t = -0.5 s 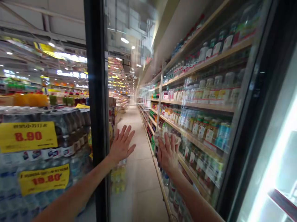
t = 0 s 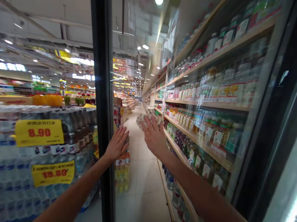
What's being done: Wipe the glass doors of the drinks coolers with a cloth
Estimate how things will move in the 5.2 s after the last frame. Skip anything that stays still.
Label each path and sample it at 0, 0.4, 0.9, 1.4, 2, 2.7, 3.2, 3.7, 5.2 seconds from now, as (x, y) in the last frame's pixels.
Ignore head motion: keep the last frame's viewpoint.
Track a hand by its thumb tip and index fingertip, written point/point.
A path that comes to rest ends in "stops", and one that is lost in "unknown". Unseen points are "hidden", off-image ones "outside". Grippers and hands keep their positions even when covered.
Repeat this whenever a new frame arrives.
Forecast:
crumpled off-white cloth: (148, 121) (130, 115) (116, 166) (125, 141) (148, 143) (167, 158) (156, 169) (225, 194) outside
left hand: (126, 143)/(128, 132) (111, 149)/(110, 138) (106, 157)/(107, 146) (110, 152)/(110, 138) (122, 146)/(123, 135) (126, 152)/(123, 143) (129, 166)/(124, 160) (124, 178)/(118, 164) outside
right hand: (146, 140)/(139, 129) (127, 130)/(121, 119) (114, 176)/(108, 169) (124, 146)/(118, 138) (143, 152)/(141, 143) (159, 167)/(159, 157) (158, 175)/(157, 166) (212, 192)/(223, 185) outside

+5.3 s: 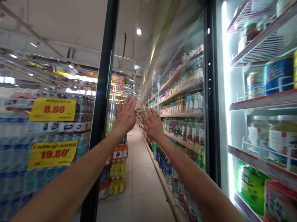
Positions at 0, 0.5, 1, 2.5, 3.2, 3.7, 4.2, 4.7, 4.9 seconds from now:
crumpled off-white cloth: (147, 113) (152, 113) (156, 120) (127, 135) (138, 132) (191, 129) (160, 128) (167, 135) (197, 138)
left hand: (136, 111)/(137, 101) (152, 117)/(151, 107) (156, 125)/(159, 118) (130, 148)/(135, 138) (137, 143)/(138, 125) (131, 145)/(130, 131) (131, 145)/(132, 132) (130, 148)/(132, 135) (130, 150)/(131, 137)
right hand: (147, 122)/(143, 112) (161, 130)/(161, 119) (158, 137)/(159, 127) (161, 160)/(163, 148) (136, 152)/(134, 140) (185, 134)/(183, 129) (163, 140)/(159, 133) (165, 148)/(164, 138) (187, 142)/(191, 134)

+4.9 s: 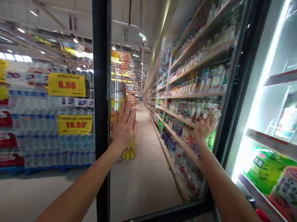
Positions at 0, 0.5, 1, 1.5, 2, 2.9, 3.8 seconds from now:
crumpled off-white cloth: (211, 117) (217, 118) (185, 118) (190, 120) (190, 129) (164, 147) (129, 148)
left hand: (135, 122)/(136, 108) (137, 122)/(137, 108) (138, 127)/(139, 115) (137, 137)/(140, 124) (138, 148)/(141, 136) (145, 155)/(149, 143) (114, 180)/(113, 164)
right hand: (198, 120)/(204, 112) (205, 123)/(210, 116) (178, 129)/(179, 120) (179, 131)/(180, 122) (181, 139)/(181, 131) (163, 159)/(161, 150) (129, 166)/(126, 158)

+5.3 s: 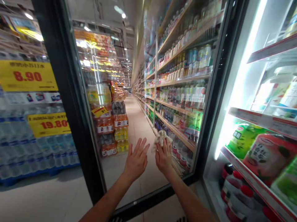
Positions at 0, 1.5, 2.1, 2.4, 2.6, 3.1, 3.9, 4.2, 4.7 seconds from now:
crumpled off-white cloth: (162, 139) (183, 129) (194, 118) (182, 113) (190, 113) (172, 110) (147, 103) (150, 104) (130, 88)
left hand: (146, 156)/(150, 145) (159, 139)/(164, 127) (155, 136)/(158, 123) (153, 128)/(156, 115) (153, 129)/(156, 116) (151, 127)/(153, 114) (155, 120)/(161, 106) (162, 116)/(165, 108) (138, 101)/(139, 93)
right hand: (159, 152)/(156, 144) (180, 140)/(179, 131) (187, 127)/(188, 119) (180, 124)/(179, 116) (186, 123)/(185, 115) (176, 119)/(172, 111) (151, 120)/(154, 106) (167, 123)/(169, 112) (167, 123)/(171, 112)

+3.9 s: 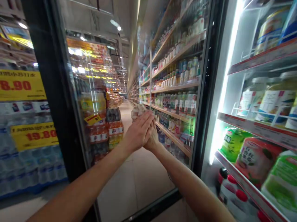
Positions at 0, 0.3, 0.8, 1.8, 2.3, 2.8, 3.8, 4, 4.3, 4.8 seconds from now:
crumpled off-white cloth: (139, 113) (143, 113) (123, 99) (146, 103) (162, 106) (182, 116) (184, 98) (180, 120) (161, 88) (129, 90)
left hand: (148, 129)/(153, 116) (155, 125)/(157, 117) (130, 111)/(132, 104) (148, 117)/(153, 111) (164, 117)/(168, 113) (183, 123)/(185, 119) (189, 109)/(191, 105) (181, 123)/(184, 121) (163, 99)/(167, 93) (132, 102)/(139, 95)
right hand: (145, 129)/(147, 115) (161, 131)/(162, 120) (161, 131)/(164, 120) (163, 133)/(166, 122) (179, 136)/(181, 126) (190, 132)/(194, 122) (202, 130)/(205, 121) (193, 125)/(196, 117) (180, 118)/(184, 108) (167, 115)/(171, 104)

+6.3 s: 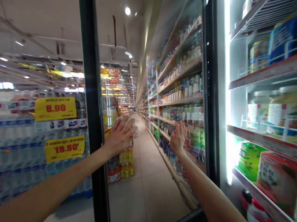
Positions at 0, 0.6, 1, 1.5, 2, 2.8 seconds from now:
crumpled off-white cloth: (128, 126) (143, 156) (145, 138) (149, 141) (145, 130) (150, 129)
left hand: (130, 139)/(137, 131) (141, 161)/(149, 157) (143, 148)/(150, 143) (146, 148)/(153, 143) (146, 139)/(153, 133) (149, 141)/(148, 125)
right hand: (173, 132)/(176, 122) (174, 132)/(176, 123) (173, 133)/(176, 124) (173, 133)/(176, 124) (173, 133)/(176, 124) (151, 148)/(148, 137)

